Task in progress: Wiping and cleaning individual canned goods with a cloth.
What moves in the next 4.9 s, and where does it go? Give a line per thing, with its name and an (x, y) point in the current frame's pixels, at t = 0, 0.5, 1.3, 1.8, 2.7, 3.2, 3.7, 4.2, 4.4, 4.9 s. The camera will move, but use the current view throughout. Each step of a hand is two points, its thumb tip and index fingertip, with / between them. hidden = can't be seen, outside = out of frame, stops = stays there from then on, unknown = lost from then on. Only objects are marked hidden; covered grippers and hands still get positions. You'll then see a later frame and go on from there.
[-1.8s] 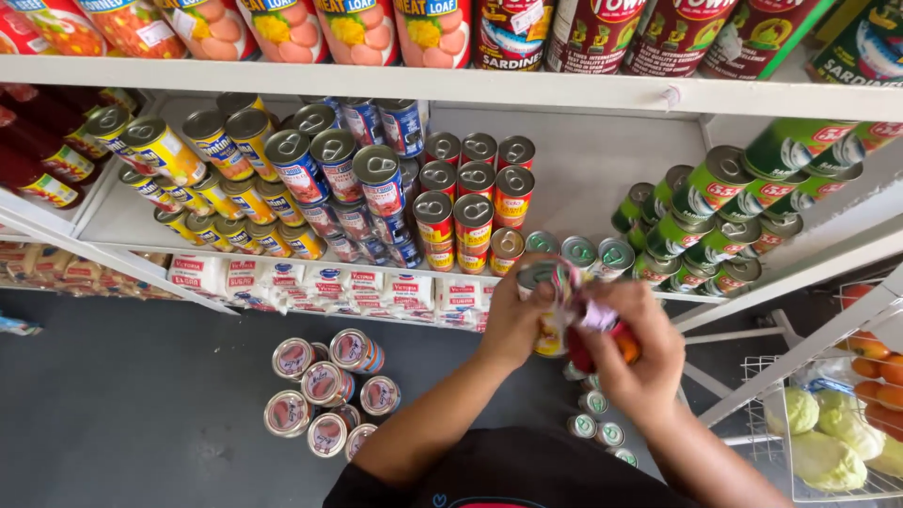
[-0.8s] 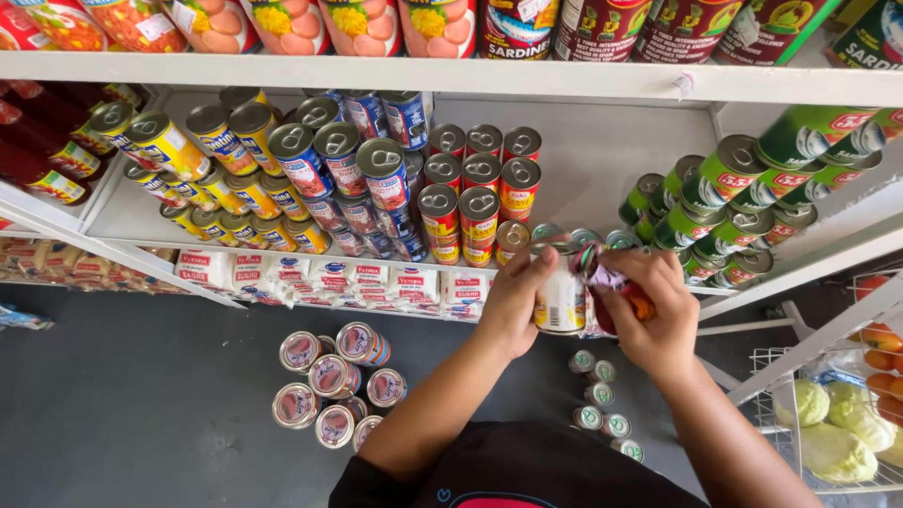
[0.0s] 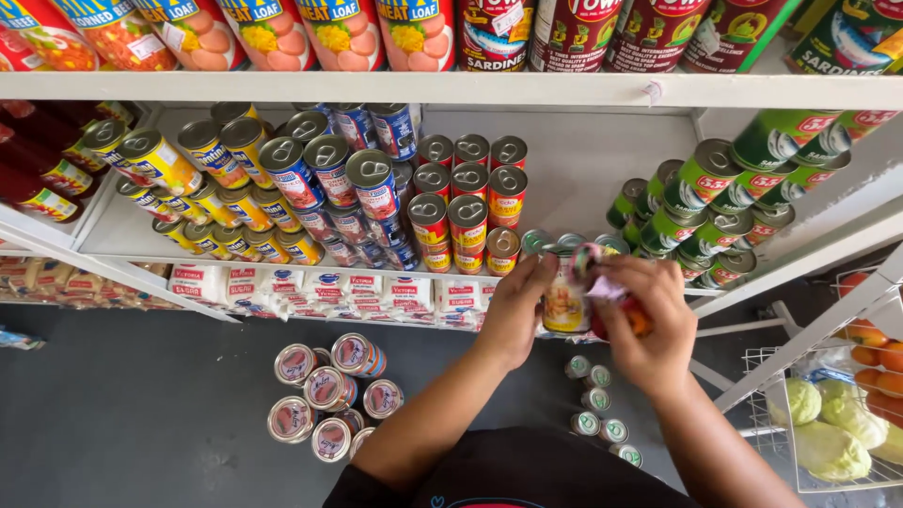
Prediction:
white and yellow tuna can with green pull tab: (564, 294) (539, 277) (546, 300) (552, 296) (566, 306) (568, 311) (576, 318) stops
red patterned cloth: (607, 292) (586, 338) (599, 351) (587, 382) (610, 308) (616, 297) (639, 284) (608, 310) (615, 297) (602, 325)
left hand: (553, 261)/(562, 256) (566, 290)/(552, 247) (597, 322)/(543, 262) (600, 311)/(547, 255) (586, 335)/(573, 275) (596, 341)/(572, 281) (591, 360)/(583, 295) (580, 354)/(576, 287) (602, 362)/(585, 300) (577, 357)/(576, 292)
right hand: (598, 292)/(607, 277) (582, 347)/(584, 314) (592, 292)/(593, 279) (577, 318)/(576, 295) (610, 342)/(579, 318) (620, 331)/(602, 306) (600, 319)/(587, 292) (611, 352)/(592, 331) (603, 333)/(588, 310) (616, 363)/(599, 346)

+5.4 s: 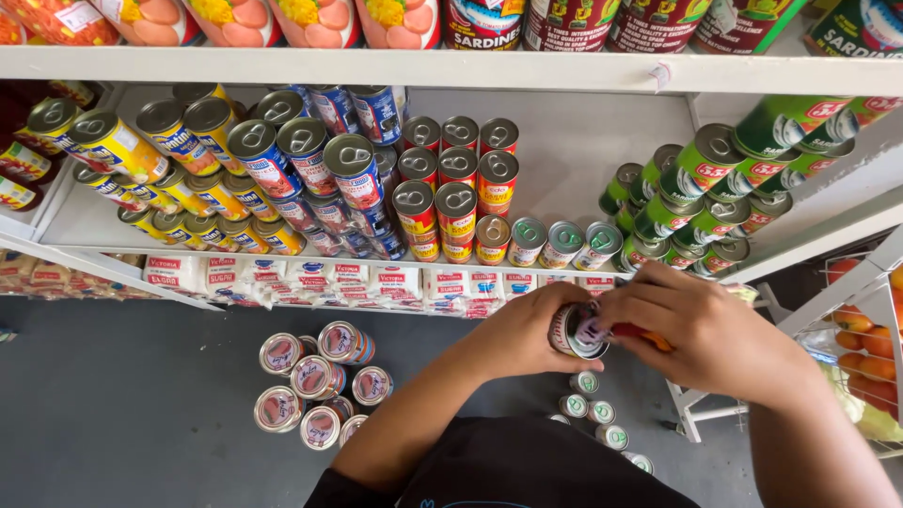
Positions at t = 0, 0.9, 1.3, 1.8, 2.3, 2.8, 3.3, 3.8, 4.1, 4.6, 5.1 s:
white and yellow tuna can with green pull tab: (576, 330) (544, 293) (529, 270) (546, 284) (565, 278) (572, 252) (556, 183) (554, 187) (542, 196) (549, 199) (558, 202)
red patterned cloth: (614, 327) (596, 328) (577, 324) (587, 359) (586, 367) (601, 300) (585, 228) (572, 226) (567, 233) (565, 224) (569, 226)
left hand: (591, 370)/(584, 302) (545, 281)/(547, 246) (519, 251)/(516, 229) (571, 290)/(541, 236) (587, 306)/(564, 242) (582, 286)/(582, 215) (535, 201)/(557, 162) (536, 175)/(547, 160) (534, 180)/(536, 184) (535, 162)/(529, 174) (528, 172)/(528, 177)
right hand: (624, 339)/(605, 319) (585, 329)/(594, 314) (558, 357)/(543, 342) (611, 304)/(597, 263) (604, 311)/(574, 291) (574, 288)/(595, 241) (555, 214)/(577, 180) (550, 205)/(562, 187) (555, 204)/(565, 200) stops

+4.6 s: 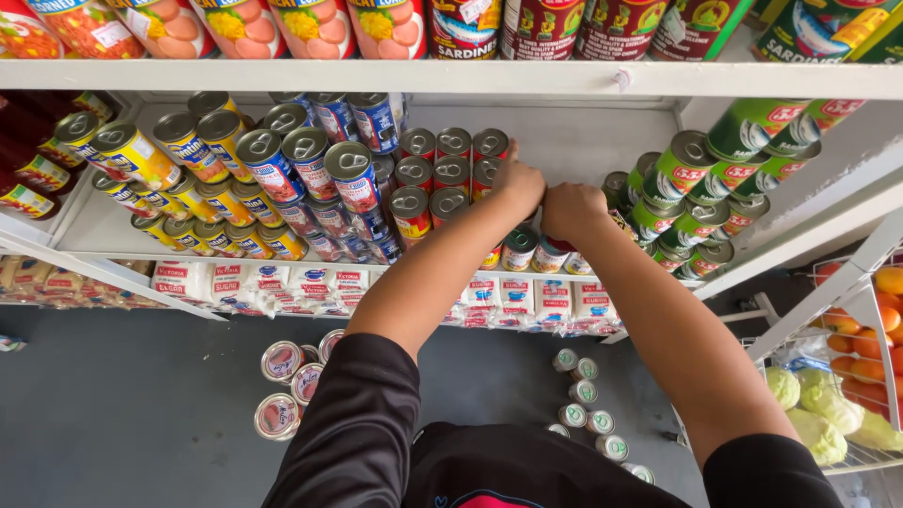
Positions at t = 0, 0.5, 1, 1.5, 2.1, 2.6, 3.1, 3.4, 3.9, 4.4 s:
red patterned cloth: (559, 241) (563, 243) (709, 349) (643, 405) (631, 384) (663, 362) (660, 358) (654, 331) (606, 383) (668, 319)
white and yellow tuna can with green pull tab: (564, 360) (564, 360) (564, 360) (564, 360) (569, 368) (596, 386) (631, 289) (608, 312) (573, 286) (596, 336)
left hand: (529, 182)/(523, 193) (522, 192)/(522, 196) (618, 314)/(628, 291) (580, 418)/(581, 400) (581, 380)/(582, 348) (621, 399)/(618, 352) (636, 270)/(660, 256) (609, 310)/(640, 274) (523, 246)/(589, 240) (562, 285)/(613, 284)
right hand: (551, 213)/(558, 214) (551, 219)/(560, 216) (697, 348)/(687, 326) (620, 414)/(627, 404) (599, 375)/(613, 358) (635, 382)/(648, 354) (637, 396)/(655, 339) (665, 374)/(669, 299) (590, 391)/(596, 352) (666, 335)/(678, 290)

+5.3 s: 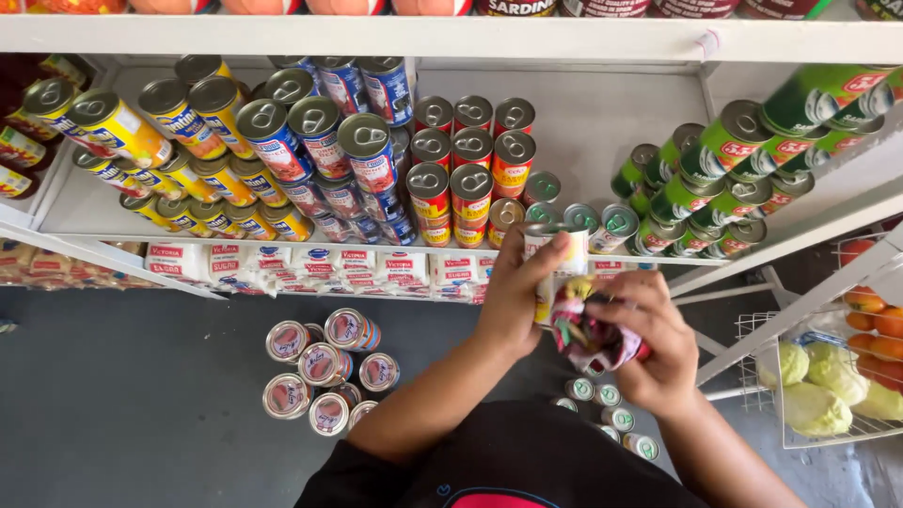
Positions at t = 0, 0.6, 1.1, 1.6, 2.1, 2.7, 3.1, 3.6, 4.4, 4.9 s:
red patterned cloth: (593, 333) (624, 275) (570, 348) (643, 293) (577, 349) (640, 272) (617, 292) (601, 313) (603, 291) (584, 318)
white and yellow tuna can with green pull tab: (556, 271) (565, 279) (561, 260) (577, 298) (555, 262) (591, 288) (577, 297) (560, 269) (547, 259) (549, 258)
left hand: (559, 240)/(552, 230) (576, 258)/(577, 231) (526, 225)/(566, 207) (601, 311)/(593, 248) (537, 246)/(576, 234) (571, 242)/(605, 257) (574, 242)/(582, 250) (523, 226)/(563, 211) (507, 217)/(543, 228) (520, 222)/(545, 224)
right hand: (599, 333)/(591, 309) (619, 281)/(626, 251) (591, 350)/(571, 328) (644, 313)/(649, 269) (595, 356)/(582, 325) (641, 291)/(642, 247) (617, 292)/(621, 268) (624, 340)/(597, 291) (596, 297)/(599, 269) (594, 356)/(569, 304)

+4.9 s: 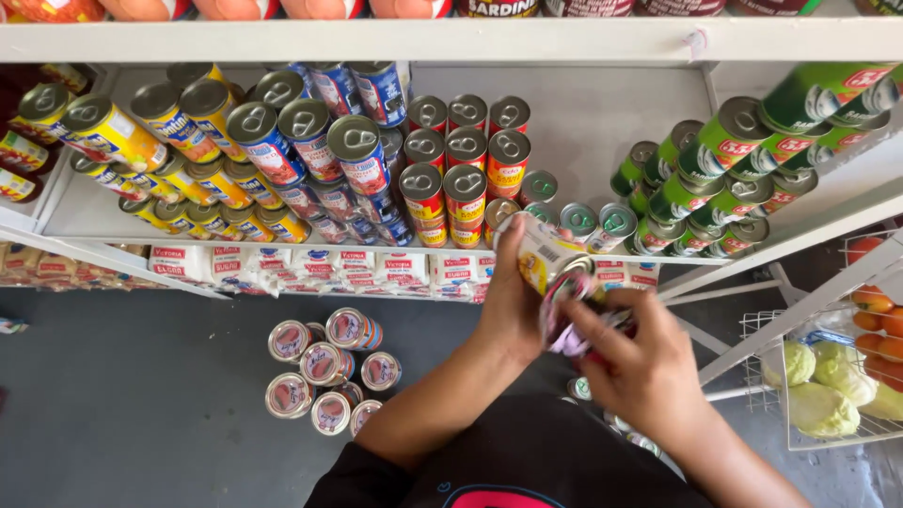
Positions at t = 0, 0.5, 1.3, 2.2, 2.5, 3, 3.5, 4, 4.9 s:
red patterned cloth: (581, 319) (607, 303) (592, 322) (580, 311) (594, 317) (568, 336) (607, 289) (563, 341) (547, 345)
white and yellow tuna can with green pull tab: (546, 258) (543, 264) (545, 267) (534, 274) (527, 276) (541, 271) (537, 271) (532, 275) (522, 278)
left hand: (516, 222)/(543, 223) (512, 226)/(539, 229) (520, 228)/(552, 238) (513, 238)/(552, 243) (503, 242)/(531, 238) (516, 232)/(551, 243) (507, 230)/(530, 225) (501, 241)/(532, 246) (496, 245)/(528, 238)
right hand: (592, 357)/(566, 305) (623, 339)/(599, 287) (601, 351)/(573, 301) (607, 346)/(574, 293) (615, 350)/(583, 296) (586, 370)/(549, 322) (625, 326)/(603, 265) (584, 376)/(546, 322) (573, 376)/(531, 325)

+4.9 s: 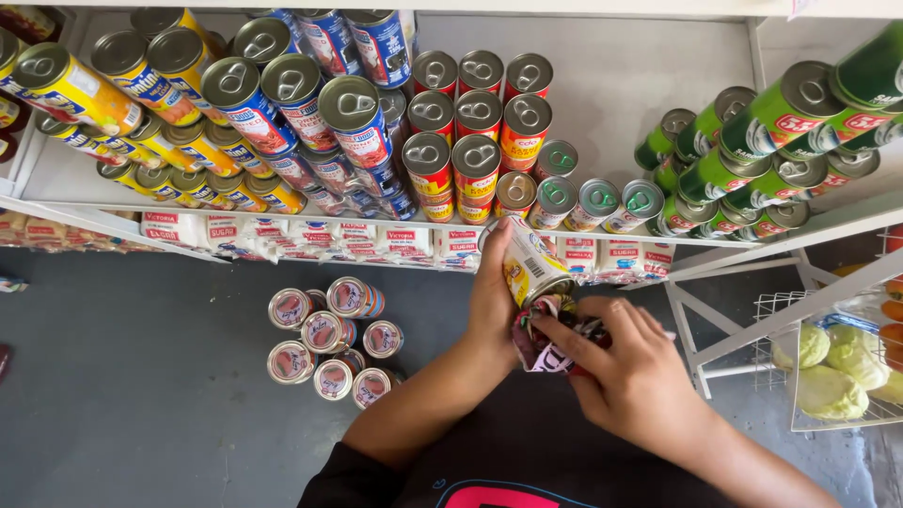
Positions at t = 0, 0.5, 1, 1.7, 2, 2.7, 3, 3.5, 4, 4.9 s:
red patterned cloth: (556, 339) (594, 313) (592, 308) (585, 306) (590, 303) (571, 308) (581, 302) (548, 333) (571, 313) (577, 292)
white and yellow tuna can with green pull tab: (531, 264) (538, 267) (540, 265) (538, 264) (544, 263) (536, 260) (529, 265) (521, 263) (522, 263) (568, 301)
left hand: (504, 227)/(540, 218) (510, 230)/(538, 222) (513, 226)/(554, 233) (515, 224)/(549, 230) (518, 225)/(545, 220) (506, 221)/(548, 217) (503, 227)/(534, 216) (488, 225)/(525, 210) (490, 226)/(522, 217) (585, 326)/(561, 286)
right hand: (581, 371)/(539, 317) (614, 338)/(578, 296) (600, 337)/(567, 290) (594, 337)/(564, 297) (607, 333)/(578, 287) (591, 334)/(563, 287) (611, 328)/(580, 282) (572, 362)/(541, 315) (592, 338)/(565, 290) (579, 302)/(572, 279)

